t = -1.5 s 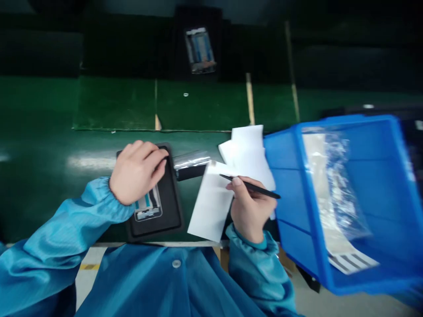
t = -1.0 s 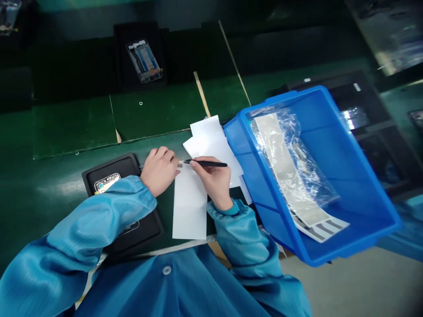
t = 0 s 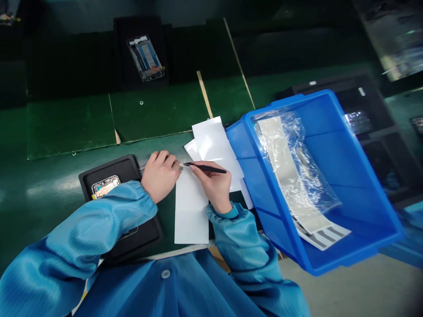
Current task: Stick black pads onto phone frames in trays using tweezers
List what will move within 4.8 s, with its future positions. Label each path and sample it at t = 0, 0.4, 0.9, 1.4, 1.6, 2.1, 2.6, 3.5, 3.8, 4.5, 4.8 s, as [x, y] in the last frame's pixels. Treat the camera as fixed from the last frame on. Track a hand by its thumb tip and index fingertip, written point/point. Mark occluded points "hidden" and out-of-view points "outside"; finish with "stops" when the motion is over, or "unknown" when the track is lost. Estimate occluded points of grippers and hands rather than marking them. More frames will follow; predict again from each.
black tweezers: [206, 168] [210, 169] [206, 181] [162, 189] [154, 189] [132, 190] [130, 193] stops
small grey square pad: [181, 166] [181, 167] [170, 179] [133, 192] [129, 193] [117, 194] stops
left hand: [179, 169]/[178, 164] [178, 170]/[177, 166] [164, 178]/[164, 180] [126, 190]/[128, 191] [121, 191]/[124, 192] [101, 208]/[104, 203] [103, 208]/[106, 203] [102, 208]/[106, 203] [103, 208]/[105, 203] [105, 208]/[109, 198] [106, 208]/[110, 198]
right hand: [191, 166]/[194, 163] [194, 167]/[197, 164] [183, 182]/[188, 176] [143, 191]/[147, 186] [136, 192]/[139, 187] [116, 194]/[122, 191] [114, 196]/[118, 194] stops

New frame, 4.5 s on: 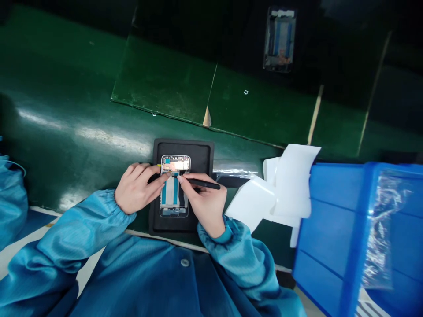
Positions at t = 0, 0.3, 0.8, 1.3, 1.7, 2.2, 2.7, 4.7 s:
black tweezers: [199, 182] [200, 182] [209, 187] [213, 187] [271, 221] [304, 239] [356, 302] hidden
black tray with phone frame: [180, 187] [180, 187] [180, 187] [180, 189] [97, 168] [82, 175] hidden hidden
white backing sheet: [250, 203] [250, 203] [250, 203] [250, 203] [250, 203] [245, 222] [338, 303] hidden
left hand: [161, 183]/[169, 175] [161, 182]/[169, 175] [161, 185]/[171, 179] [155, 179]/[154, 163] [75, 143]/[67, 120] [257, 194]/[262, 179] outside unknown
right hand: [181, 178]/[184, 177] [183, 178]/[186, 176] [192, 180]/[195, 178] [195, 182]/[197, 179] [247, 210]/[245, 209] [294, 226]/[289, 220] [324, 271]/[327, 269] unknown

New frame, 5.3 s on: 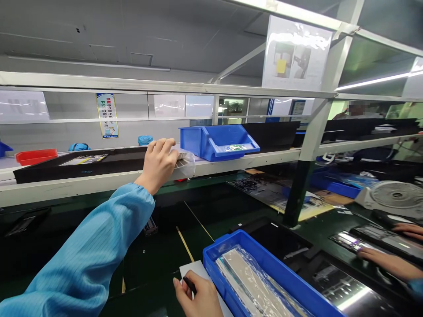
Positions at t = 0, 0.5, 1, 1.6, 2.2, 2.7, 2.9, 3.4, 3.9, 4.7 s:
black tweezers: [190, 285] [190, 278] [218, 270] [222, 302] [209, 305] [203, 298] [203, 301] [200, 296] [200, 296] [208, 289]
sheet of grey square pads: [182, 159] [192, 172] [184, 263] [182, 255] [175, 245] [175, 258] [174, 261] [174, 260] [176, 262] [182, 296]
left hand: [176, 153]/[176, 156] [191, 182]/[196, 179] outside [172, 270]/[171, 279] [168, 280]/[159, 255] [168, 279]/[170, 268] [169, 280]/[169, 269] [170, 287]/[167, 278] [171, 285]/[167, 283] outside/[166, 306]
right hand: [176, 276]/[185, 296] [171, 261]/[173, 276] [210, 258]/[193, 264] [201, 280]/[200, 272] [186, 286]/[200, 259] [181, 283]/[184, 295] [181, 283]/[184, 296] [177, 285]/[181, 289] [176, 284]/[179, 285] [186, 279]/[187, 277]

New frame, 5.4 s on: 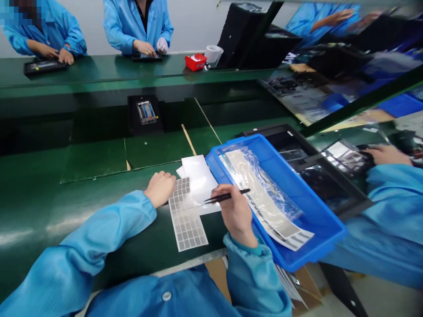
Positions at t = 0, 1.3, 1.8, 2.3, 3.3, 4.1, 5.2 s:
black tweezers: [226, 196] [207, 190] [202, 189] [195, 190] [179, 191] [177, 193] [184, 187]
black tray with phone frame: [145, 113] [136, 113] [83, 178] [103, 225] [112, 229] stops
clear film with black pads: [163, 204] [163, 204] [163, 204] [163, 204] [150, 190] [152, 193] [152, 176]
left hand: [174, 187]/[171, 187] [124, 121]/[123, 123] [71, 146]/[61, 149] [120, 192]/[128, 185] [154, 190]/[154, 189] [155, 191]/[154, 191] [137, 176]/[133, 162]
right hand: [234, 183]/[217, 191] [201, 179]/[197, 188] [199, 180]/[193, 190] [187, 189]/[187, 192] [164, 193]/[166, 189] [162, 194]/[163, 190] [171, 186]/[176, 184]

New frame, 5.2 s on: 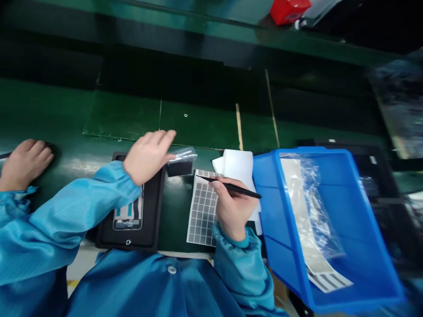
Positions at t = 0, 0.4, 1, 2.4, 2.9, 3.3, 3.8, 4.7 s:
black tweezers: [230, 187] [200, 185] [162, 179] [216, 188] [253, 183] [247, 188] stops
black tray with phone frame: [132, 203] [139, 203] [149, 199] [150, 202] stops
left hand: [170, 154]/[169, 134] [115, 194]/[113, 184] [132, 190]/[136, 182] [130, 199]/[143, 189] [221, 177]/[215, 175] [217, 178]/[216, 180] stops
right hand: [212, 179]/[217, 178] [184, 183]/[187, 182] [146, 180]/[149, 181] [194, 181]/[199, 180] [239, 178]/[241, 176] [233, 184]/[235, 181] stops

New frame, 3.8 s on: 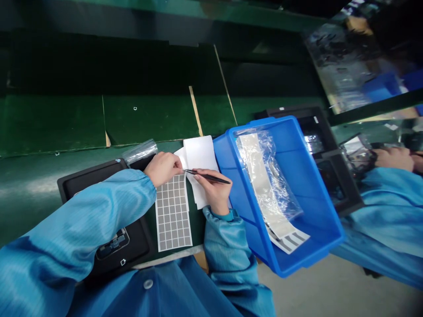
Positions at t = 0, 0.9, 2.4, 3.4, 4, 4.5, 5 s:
black tweezers: [210, 177] [210, 178] [208, 175] [184, 182] [143, 190] [118, 200] [117, 200]
small grey square pad: hidden [182, 173] [180, 171] [152, 181] [117, 196] [100, 205] [100, 205]
left hand: [182, 170]/[181, 172] [183, 171]/[181, 172] [181, 172]/[181, 171] [143, 178]/[145, 182] [92, 188]/[97, 177] [88, 223]/[86, 212] [88, 224]/[85, 213]
right hand: [194, 174]/[198, 171] [195, 175]/[199, 171] [193, 173]/[198, 170] [166, 182]/[171, 175] [123, 192]/[130, 188] [100, 205]/[104, 203] [99, 205]/[104, 202]

